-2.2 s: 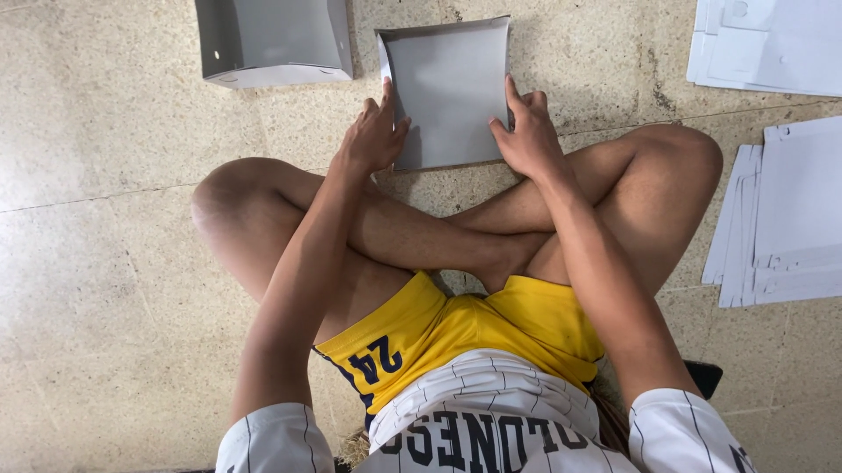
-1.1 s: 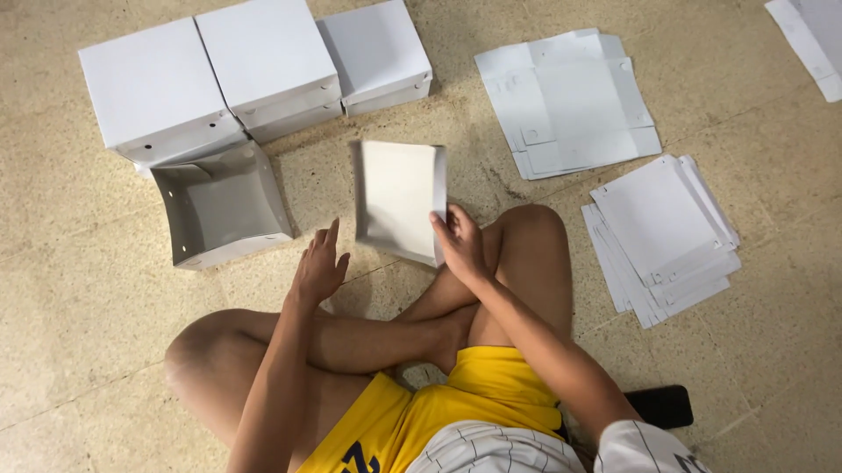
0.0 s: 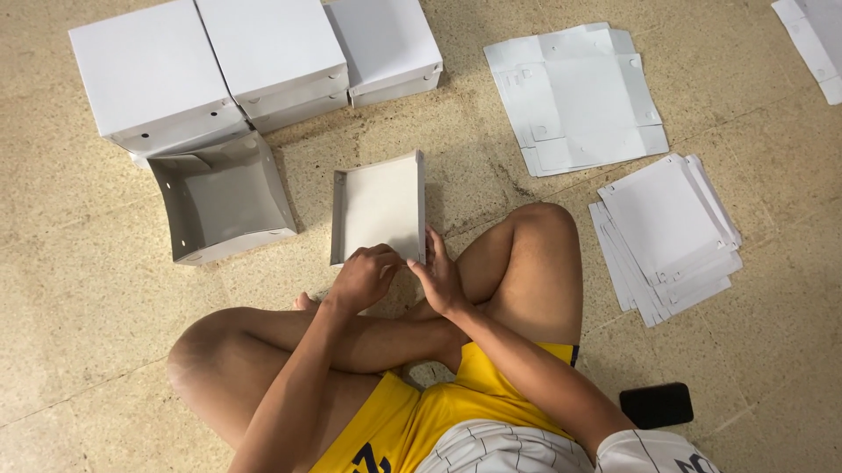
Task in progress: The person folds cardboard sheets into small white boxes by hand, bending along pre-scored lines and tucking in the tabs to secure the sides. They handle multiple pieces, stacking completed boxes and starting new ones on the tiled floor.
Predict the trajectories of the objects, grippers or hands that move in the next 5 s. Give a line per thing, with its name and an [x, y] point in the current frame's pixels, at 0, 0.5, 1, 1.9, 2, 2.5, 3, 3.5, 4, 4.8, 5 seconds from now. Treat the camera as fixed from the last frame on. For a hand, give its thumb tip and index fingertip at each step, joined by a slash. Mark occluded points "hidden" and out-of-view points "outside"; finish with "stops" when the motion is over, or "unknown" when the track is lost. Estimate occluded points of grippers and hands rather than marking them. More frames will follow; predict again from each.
shallow white cardboard box lid: [379, 210] [369, 219] [368, 212] [362, 210] [363, 213] [361, 207] [358, 204] [359, 205] [357, 204] [352, 209] [353, 210]
left hand: [395, 265]/[400, 267] [402, 265]/[398, 264] [406, 262]/[403, 262] [406, 263]/[408, 255] [407, 261]/[408, 256] [403, 257]/[404, 254] stops
right hand: [409, 260]/[426, 223] [414, 252]/[418, 229] [411, 254]/[417, 228] [413, 250]/[415, 228] [413, 251]/[415, 231] [411, 250]/[409, 253] stops

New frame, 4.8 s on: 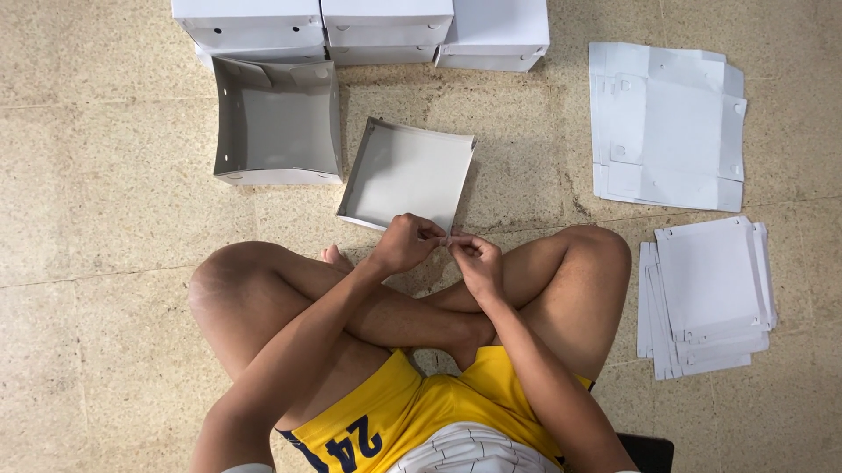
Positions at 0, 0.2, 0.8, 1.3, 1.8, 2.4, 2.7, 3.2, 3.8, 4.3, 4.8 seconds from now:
shallow white cardboard box lid: [408, 177] [408, 179] [405, 178] [409, 179] [415, 182] [422, 175] [426, 173] [429, 176] [436, 169] [436, 161] [431, 148]
left hand: [441, 239]/[445, 237] [440, 238]/[445, 238] [436, 233]/[443, 230] [439, 232]/[447, 226] [440, 239]/[451, 226] [440, 242]/[454, 225] [440, 240]/[455, 226] [446, 236]/[449, 239] [448, 240]/[443, 239] [433, 222]/[433, 226] [393, 187]/[390, 190]
right hand: [447, 244]/[448, 238] [450, 244]/[449, 239] [448, 248]/[446, 237] [450, 243]/[453, 231] [446, 248]/[447, 221] stops

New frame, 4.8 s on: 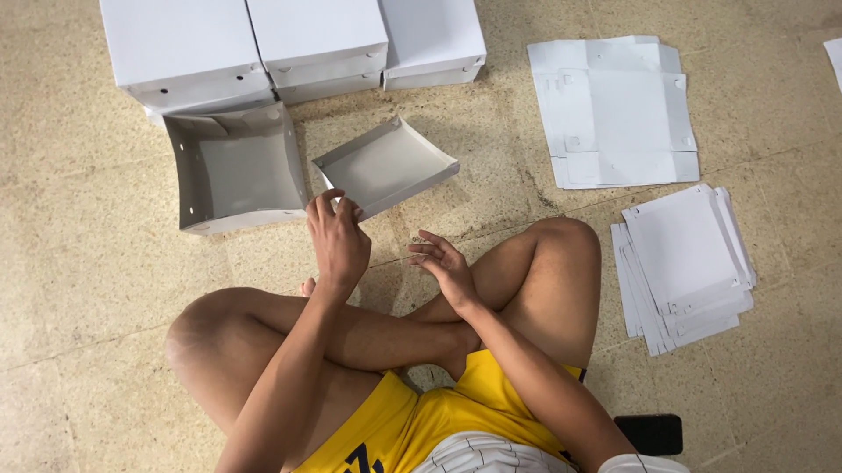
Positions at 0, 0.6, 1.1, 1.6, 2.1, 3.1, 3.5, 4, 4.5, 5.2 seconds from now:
shallow white cardboard box lid: [387, 168] [399, 173] [414, 178] [409, 180] [401, 181] [399, 191] [396, 186] [405, 184] [418, 185] [429, 258]
left hand: [356, 211]/[355, 215] [355, 204]/[358, 210] [365, 208]/[367, 214] [359, 209]/[362, 213] [361, 217]/[364, 221] [357, 249]/[357, 246] [355, 241]/[357, 240] [375, 235]/[369, 219] [388, 253]/[385, 236] [441, 323]/[442, 309]
right hand: [420, 258]/[421, 231] [480, 220]/[493, 191] [471, 217]/[478, 201] [472, 211]/[471, 208] [455, 223]/[457, 208] [447, 235]/[446, 236] [444, 234]/[446, 231] [458, 225]/[463, 201] [461, 234]/[463, 221] [449, 318]/[443, 313]

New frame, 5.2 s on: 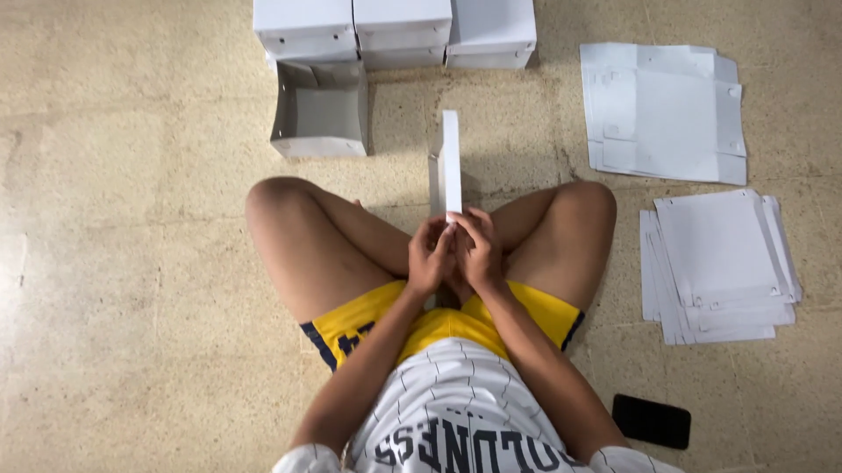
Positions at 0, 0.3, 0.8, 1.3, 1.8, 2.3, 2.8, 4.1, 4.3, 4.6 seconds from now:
shallow white cardboard box lid: [446, 168] [435, 169] [416, 169] [415, 129] [407, 133] [409, 133] [409, 140] [407, 142] [407, 138] [405, 148]
left hand: [448, 226]/[451, 218] [451, 220]/[451, 213] [446, 216]/[453, 220] [452, 169]/[460, 169] [448, 175]/[452, 165] [451, 178]/[456, 169] [454, 180]/[457, 175] stops
right hand: [456, 226]/[450, 215] [451, 221]/[444, 204] [448, 221]/[452, 195] [454, 175]/[467, 161] [455, 175]/[459, 170] [459, 173]/[459, 170] [462, 177]/[464, 174] [453, 182]/[455, 180] [456, 182]/[456, 177] [460, 184]/[463, 183]

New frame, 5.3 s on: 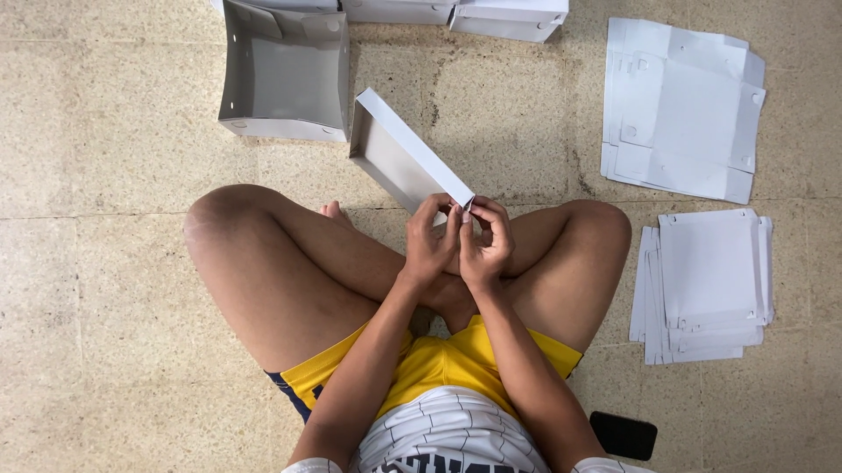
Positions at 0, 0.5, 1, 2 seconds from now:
right hand: [468, 212]/[471, 209] [469, 213]/[471, 208] [465, 213]/[471, 192] [471, 217]/[483, 196]

